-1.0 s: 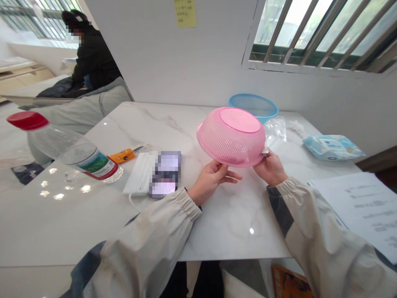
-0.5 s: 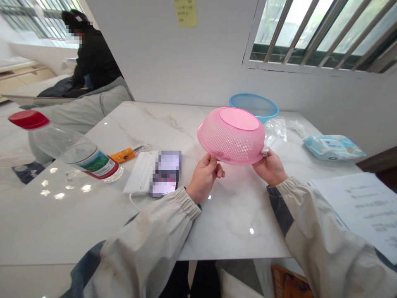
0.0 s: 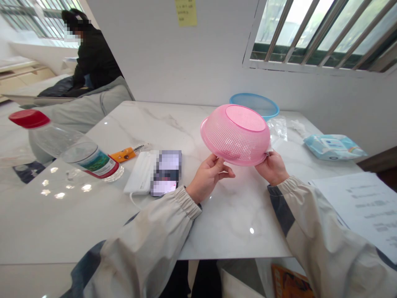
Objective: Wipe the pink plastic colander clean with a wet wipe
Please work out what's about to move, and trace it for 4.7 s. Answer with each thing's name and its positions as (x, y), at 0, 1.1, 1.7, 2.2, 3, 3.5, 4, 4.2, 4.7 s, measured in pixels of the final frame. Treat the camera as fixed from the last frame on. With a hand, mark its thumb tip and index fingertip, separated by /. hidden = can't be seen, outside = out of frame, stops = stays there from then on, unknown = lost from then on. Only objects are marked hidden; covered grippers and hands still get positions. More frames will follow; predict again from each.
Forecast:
pink plastic colander: (236, 135) (236, 135) (233, 132) (237, 137) (235, 127) (247, 130) (246, 127) (250, 126) (255, 145)
white wet wipe: (269, 151) (270, 151) (265, 151) (262, 152) (258, 154) (253, 153) (242, 160) (237, 162) (220, 157)
left hand: (229, 157)/(227, 160) (228, 157)/(223, 158) (230, 166)/(230, 166) (224, 171)/(226, 169) (228, 163)/(218, 153) (236, 164)/(238, 169) (234, 165)/(232, 162) (234, 165)/(229, 160) (229, 165)/(227, 152)

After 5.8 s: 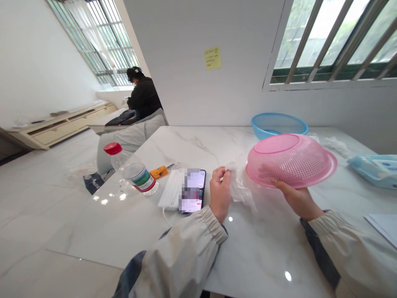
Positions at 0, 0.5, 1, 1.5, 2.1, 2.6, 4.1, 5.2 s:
pink plastic colander: (290, 161) (283, 160) (278, 160) (294, 156) (307, 153) (314, 153) (277, 167) (278, 162)
white wet wipe: (239, 187) (251, 195) (253, 208) (257, 198) (262, 194) (261, 189) (241, 174) (232, 177)
left hand: (230, 170)/(231, 171) (255, 181)/(251, 184) (261, 188)/(258, 190) (250, 187)/(249, 186) (260, 201)/(260, 197) (261, 187)/(263, 188) (254, 185)/(254, 173) (244, 182)/(247, 171)
right hand: (271, 179)/(270, 167) (263, 186)/(257, 179) (261, 189)/(257, 176) (266, 179)/(268, 170) (271, 175)/(274, 164) (273, 175)/(278, 164) (261, 206)/(251, 190) (261, 196)/(255, 183)

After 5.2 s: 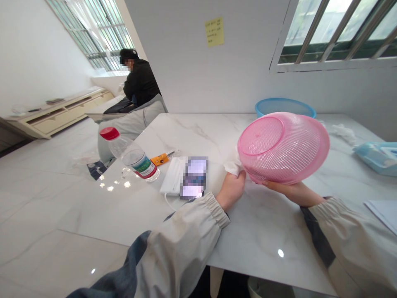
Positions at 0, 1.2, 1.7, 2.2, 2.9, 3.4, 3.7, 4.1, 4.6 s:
pink plastic colander: (283, 148) (279, 132) (271, 131) (258, 134) (249, 137) (249, 137) (259, 124) (280, 132) (276, 125)
white wet wipe: (233, 164) (250, 176) (256, 180) (254, 178) (239, 170) (245, 182) (248, 175) hidden hidden
left hand: (246, 169)/(248, 158) (267, 177)/(261, 189) (264, 172)/(264, 182) (260, 168)/(261, 174) (258, 171)/(256, 175) (246, 167)/(246, 167) (248, 163)/(248, 163) (247, 163)/(246, 157) (257, 170)/(257, 164)
right hand: (262, 182)/(256, 170) (262, 172)/(257, 163) (264, 172)/(259, 169) (264, 172)/(257, 169) (262, 171)/(253, 163) (261, 178)/(252, 172) (275, 161)/(273, 179) (266, 160)/(259, 178) (264, 166)/(261, 173)

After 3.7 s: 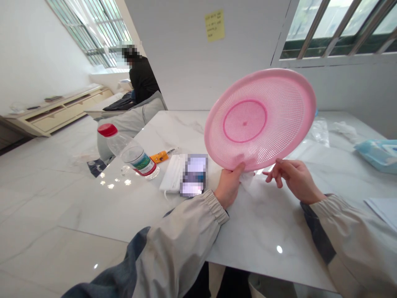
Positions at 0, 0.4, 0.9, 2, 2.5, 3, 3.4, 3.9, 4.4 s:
pink plastic colander: (259, 121) (280, 129) (276, 122) (282, 123) (287, 116) (289, 118) (291, 119) (291, 123) (290, 123)
white wet wipe: (247, 172) hidden hidden (258, 178) (260, 175) (257, 179) hidden hidden hidden
left hand: (247, 161)/(247, 160) (247, 161)/(246, 154) (256, 167)/(256, 162) (261, 170)/(258, 176) (261, 170)/(259, 177) (270, 191)/(268, 182) (263, 170)/(260, 180) stops
right hand: (275, 158)/(273, 177) (265, 158)/(258, 176) (264, 164)/(260, 170) (266, 160)/(264, 154) (269, 159)/(267, 154) unknown

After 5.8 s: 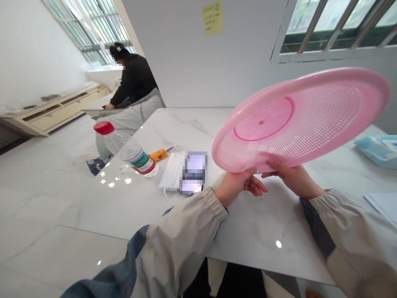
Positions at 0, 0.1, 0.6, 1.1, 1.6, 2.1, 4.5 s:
left hand: (261, 166)/(263, 179) (261, 166)/(263, 178) (261, 166)/(262, 176) (262, 166)/(260, 178) (261, 167)/(260, 179) (260, 168)/(259, 179) (260, 169)/(254, 180)

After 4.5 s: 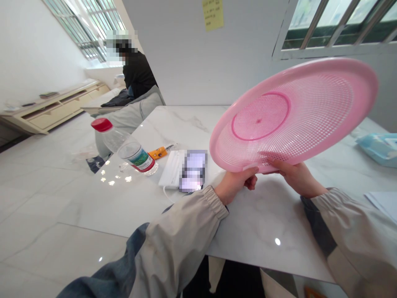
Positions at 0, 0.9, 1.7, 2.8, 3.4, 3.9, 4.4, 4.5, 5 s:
pink plastic colander: (290, 115) (290, 115) (274, 112) (284, 112) (274, 110) (276, 109) (280, 109) (280, 110) (283, 111)
right hand: (267, 157)/(262, 151) (276, 151)/(273, 143) (272, 154)/(267, 141) (272, 153)/(267, 148) (269, 158)/(263, 145) (269, 157)/(264, 148) (270, 156)/(266, 147) (270, 156)/(266, 146) (266, 159)/(260, 147)

